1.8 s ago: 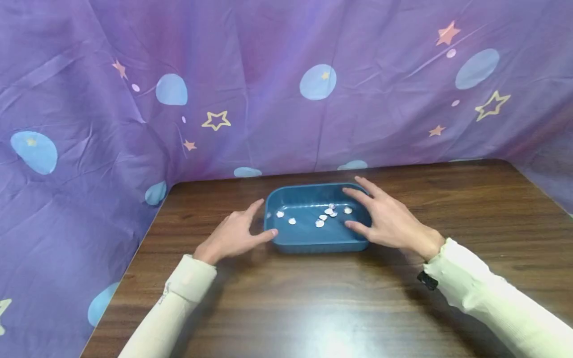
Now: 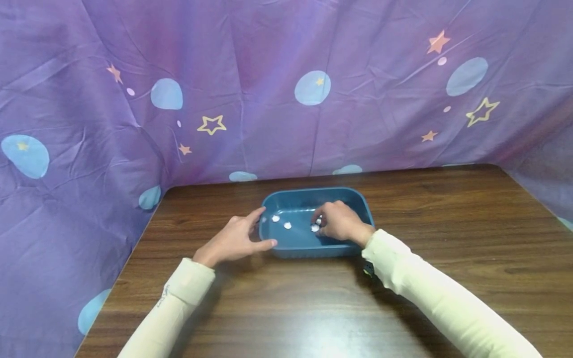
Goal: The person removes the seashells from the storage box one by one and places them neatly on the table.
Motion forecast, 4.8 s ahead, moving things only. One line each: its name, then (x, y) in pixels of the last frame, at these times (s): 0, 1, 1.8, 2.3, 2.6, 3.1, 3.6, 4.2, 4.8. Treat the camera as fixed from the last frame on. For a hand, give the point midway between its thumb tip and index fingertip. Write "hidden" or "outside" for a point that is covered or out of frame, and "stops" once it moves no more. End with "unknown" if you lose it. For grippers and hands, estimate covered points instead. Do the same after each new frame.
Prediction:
white seashell: (315, 229) hidden (319, 236) (321, 233) (318, 233) (308, 243) (300, 267) (288, 283) (287, 283)
right hand: (322, 229) (322, 231) (328, 231) (327, 228) (324, 231) (313, 239) (305, 261) (294, 276) (292, 275)

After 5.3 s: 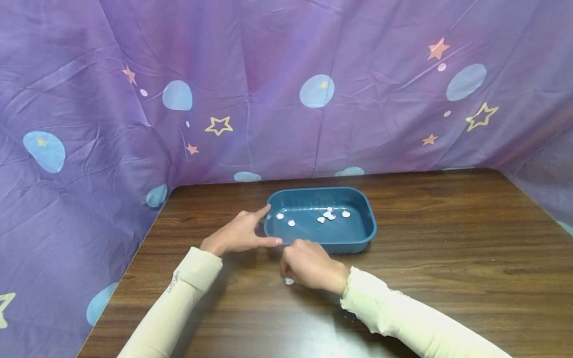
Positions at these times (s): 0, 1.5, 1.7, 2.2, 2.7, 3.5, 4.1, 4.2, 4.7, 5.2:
right hand: (295, 273) (316, 233) (327, 224) (334, 222) (330, 222) (331, 220) (331, 222) stops

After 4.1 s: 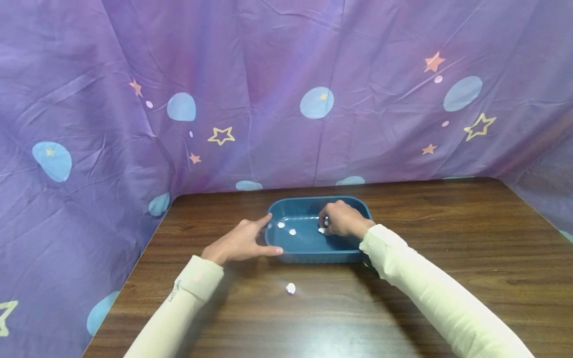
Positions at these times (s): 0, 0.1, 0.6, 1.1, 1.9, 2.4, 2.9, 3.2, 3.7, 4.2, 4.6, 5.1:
white seashell: (321, 231) (321, 231) (323, 232) (323, 234) (318, 249) (313, 264) (307, 280) (305, 288) stops
right hand: (332, 230) (332, 231) (333, 232) (332, 234) (328, 249) (322, 263) (318, 277) (317, 284) stops

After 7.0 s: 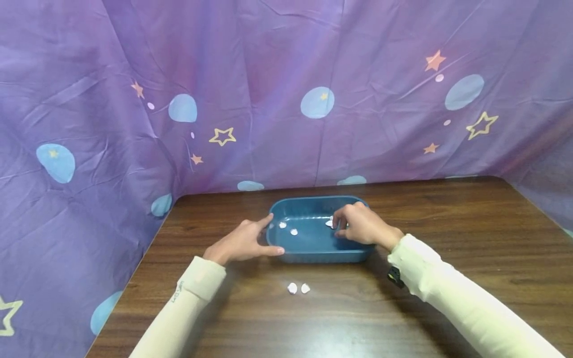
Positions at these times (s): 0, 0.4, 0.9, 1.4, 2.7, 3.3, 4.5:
white seashell: (334, 225) (334, 225) hidden hidden hidden (334, 226) (329, 242)
right hand: (342, 231) (342, 228) (342, 223) (342, 225) (342, 225) (343, 225) (335, 241)

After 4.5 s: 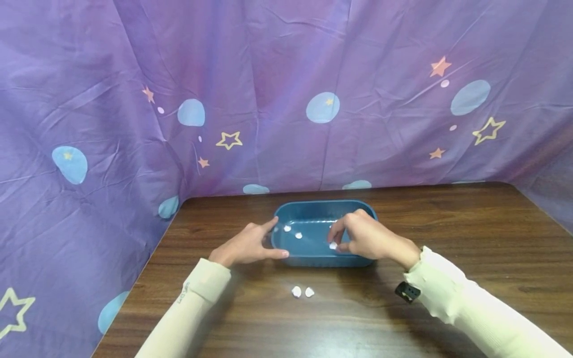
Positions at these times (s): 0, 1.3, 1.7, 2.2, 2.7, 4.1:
white seashell: (333, 246) (328, 285) (327, 288) (327, 292) stops
right hand: (340, 245) (334, 282) (335, 284) (336, 288) stops

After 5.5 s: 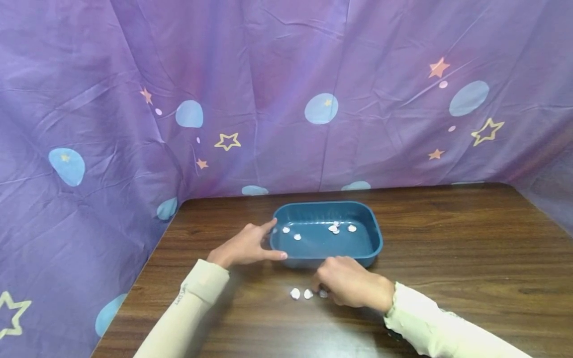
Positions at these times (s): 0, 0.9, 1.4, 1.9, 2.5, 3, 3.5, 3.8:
right hand: (337, 289) (334, 287) (329, 276) (328, 266) (330, 250) (334, 241) (336, 238) (338, 238)

